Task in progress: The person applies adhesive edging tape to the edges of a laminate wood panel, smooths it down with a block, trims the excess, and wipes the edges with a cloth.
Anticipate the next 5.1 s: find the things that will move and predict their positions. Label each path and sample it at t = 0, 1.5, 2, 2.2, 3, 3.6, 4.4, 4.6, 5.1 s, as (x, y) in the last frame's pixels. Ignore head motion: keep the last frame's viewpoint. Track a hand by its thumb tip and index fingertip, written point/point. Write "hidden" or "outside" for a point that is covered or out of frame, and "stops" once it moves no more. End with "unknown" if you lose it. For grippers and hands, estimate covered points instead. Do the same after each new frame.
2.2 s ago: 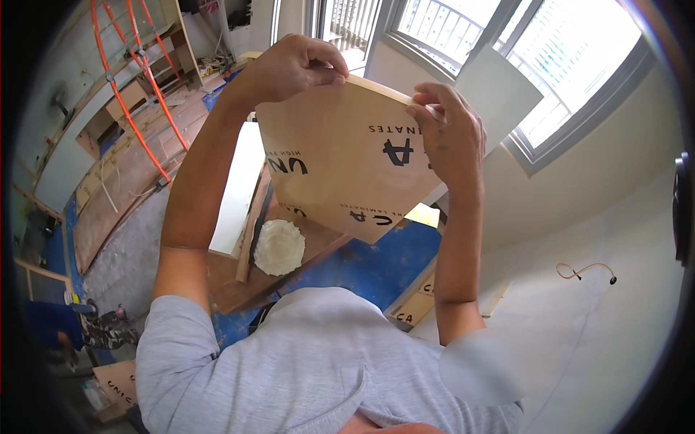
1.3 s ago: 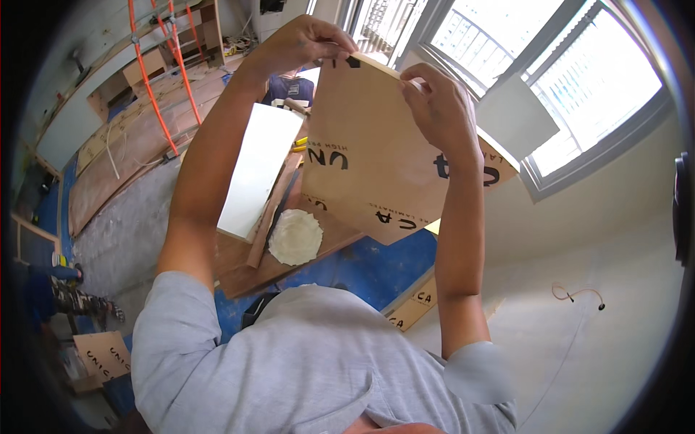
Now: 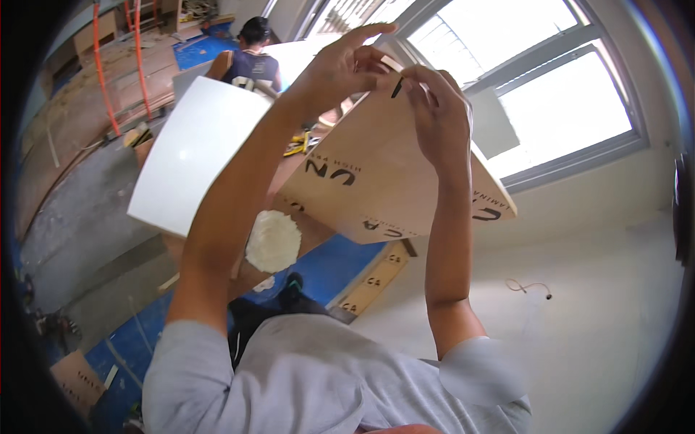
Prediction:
tan laminate wood panel with black lettering: (386, 168) (401, 172) (404, 174) (396, 166) (445, 192) (415, 187) (409, 189) (409, 189) (422, 200)
crumpled white cloth: (273, 241) (273, 241) (273, 241) (271, 240) (264, 238) (288, 257) (274, 273) (319, 120) (483, 188)
left hand: (387, 80)/(395, 42) (351, 100)/(353, 82) (368, 107)/(377, 105) (482, 195)/(491, 175) (271, 245)/(268, 237) (291, 244)/(289, 236) (238, 251)/(252, 230) (309, 81)/(325, 67) (498, 208)/(500, 195)
right hand: (413, 82)/(410, 74) (444, 127)/(444, 108) (482, 177)/(487, 162) (487, 182)/(495, 165) (483, 190)/(496, 182) (491, 180)/(494, 178) (466, 155)/(466, 137) (484, 192)/(492, 167) (470, 193)/(500, 181)

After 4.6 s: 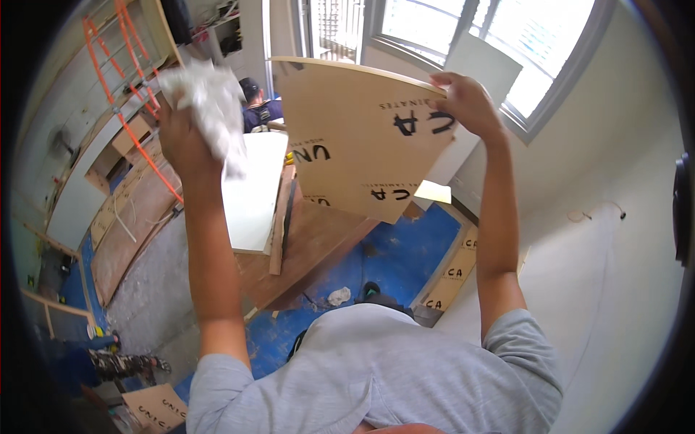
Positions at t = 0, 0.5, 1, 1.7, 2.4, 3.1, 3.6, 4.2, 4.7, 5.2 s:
tan laminate wood panel with black lettering: (358, 136) (367, 137) (396, 144) (391, 145) (381, 134) (419, 143) (413, 138) (415, 134) (438, 118) (441, 131)
crumpled white cloth: (208, 109) (405, 93) (392, 82) (401, 89) (341, 87) (440, 94) (447, 100) (443, 98) (380, 101) (368, 105)
left hand: (184, 96)/(203, 87) (459, 112)/(454, 99) (409, 97)/(410, 81) (418, 105)/(418, 102) (368, 77)/(361, 75) (452, 115)/(443, 104) (448, 125)/(438, 103) (441, 115)/(437, 105) (375, 88)/(375, 83) (366, 94)/(366, 85)
right hand: (432, 104)/(434, 80) (431, 115)/(448, 87) (419, 113)/(437, 100) (417, 123)/(437, 103) (421, 120)/(445, 101) (413, 122)/(420, 88) (407, 128)/(422, 86) (412, 126)/(420, 104) (450, 111)/(424, 99) (449, 109)/(425, 102)

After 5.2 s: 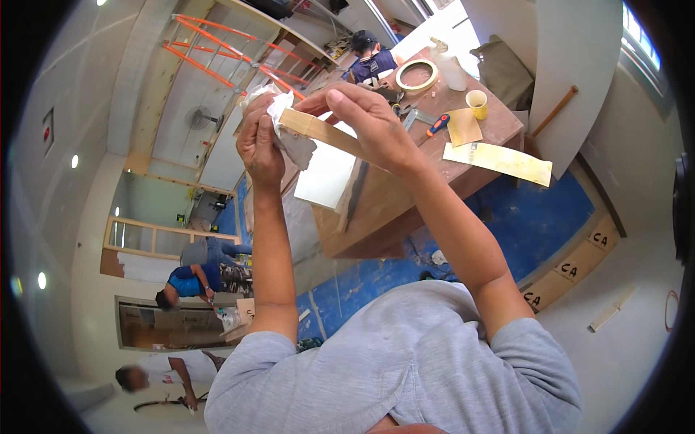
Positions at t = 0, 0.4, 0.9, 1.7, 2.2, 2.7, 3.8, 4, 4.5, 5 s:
tan laminate wood panel with black lettering: (331, 136) (346, 161) (317, 148) (278, 151) (281, 169) (288, 154) (303, 140) (295, 147) (287, 151) (285, 145)
crumpled white cloth: (277, 122) (272, 114) (248, 126) (254, 128) (250, 136) (215, 127) (270, 118) (277, 114) (269, 119) (268, 106)
left hand: (264, 117)/(274, 100) (281, 134)/(294, 125) (229, 133)/(262, 125) (258, 145)/(276, 125) (269, 123)/(272, 113) (185, 128)/(186, 119) (287, 126)/(262, 96) (285, 104)/(283, 93) (281, 107)/(284, 102) (268, 93)/(268, 88)
right hand: (325, 104)/(302, 106) (312, 161)/(309, 132) (326, 186)/(301, 148) (319, 170)/(295, 146) (292, 146)/(279, 131) (292, 123)/(285, 110) (301, 112)/(303, 93) (290, 112)/(291, 95) (282, 114)/(293, 103) (282, 110)/(288, 99)

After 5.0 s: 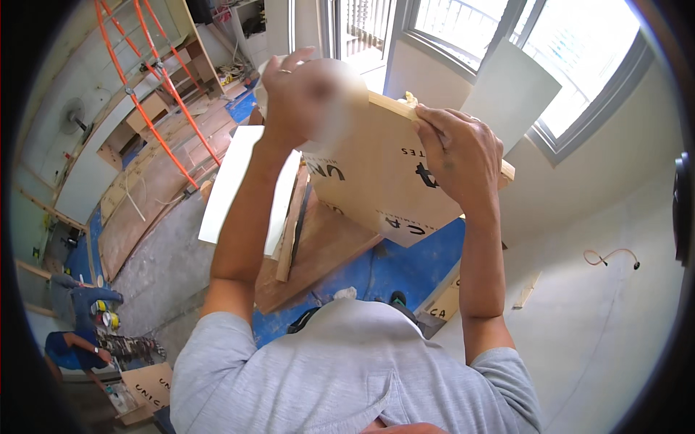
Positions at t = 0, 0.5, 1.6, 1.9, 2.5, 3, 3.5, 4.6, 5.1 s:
tan laminate wood panel with black lettering: (380, 163) (372, 171) (358, 162) (359, 170) (374, 174) (390, 173) (428, 142) (374, 189) (361, 199)
crumpled white cloth: (315, 103) (316, 114) (259, 171) (273, 146) (302, 253) (308, 247) stops
left hand: (328, 87)/(337, 81) (331, 96)/(333, 93) (267, 132)/(256, 109) (327, 75)/(324, 75) (321, 227)/(317, 221) (321, 167)/(323, 150) (328, 132)/(334, 134) (303, 184)/(298, 183) (298, 193)/(297, 194)
right hand: (424, 124)/(422, 114) (417, 129)/(416, 116) (349, 97)/(334, 74) (352, 96)/(350, 83) (405, 102)/(396, 79) (509, 204)/(515, 181) (525, 169)/(508, 156) (434, 112)/(415, 120) (411, 135)/(398, 139)

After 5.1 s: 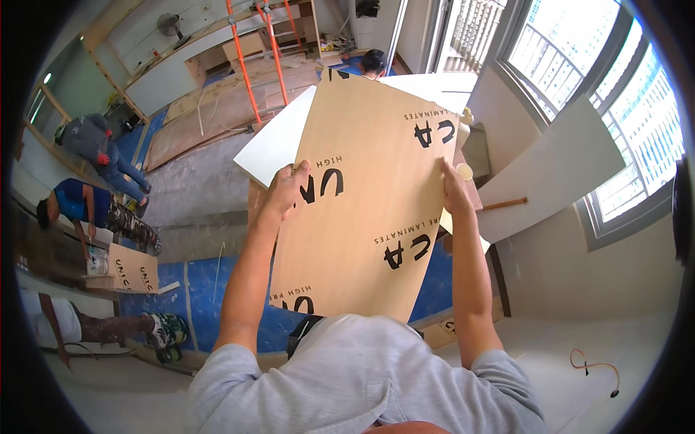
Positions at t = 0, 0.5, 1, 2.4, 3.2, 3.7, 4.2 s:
tan laminate wood panel with black lettering: (364, 195) (354, 179) (361, 193) (394, 169) (388, 168) (374, 195) (378, 215)
long wooden stick with dark strip: (300, 201) (300, 201) (300, 201) (300, 201) (300, 201) (300, 201) (318, 168)
left hand: (305, 163)/(309, 165) (315, 162)/(315, 160) (308, 134)/(316, 135) (289, 163)/(302, 163) (297, 166)/(310, 178) (304, 222)/(288, 205) (302, 209)/(297, 199)
right hand: (442, 159)/(432, 158) (432, 152)/(424, 153) (426, 141)/(424, 151) (447, 182)/(443, 186) (412, 151)/(423, 97) (427, 193)/(438, 156) (430, 199)/(444, 176)

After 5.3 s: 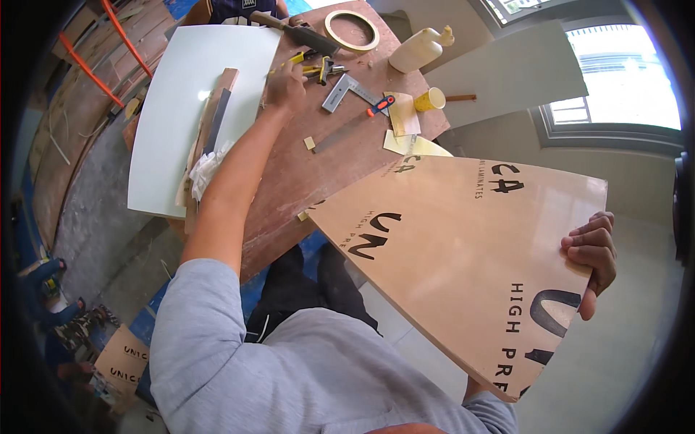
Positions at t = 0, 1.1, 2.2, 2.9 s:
tan laminate wood panel with black lettering: (472, 250) (476, 256) (467, 259) (478, 230)
yellow-handled pliers: (318, 71) (306, 120) (273, 123) (273, 123)
left hand: (303, 79)/(299, 75) (290, 118)/(287, 113) (314, 95)/(309, 93) (241, 261)/(245, 243)
right hand: (579, 333)/(573, 251) (575, 341)/(575, 252) (586, 322)/(578, 244) (551, 225)/(581, 163)

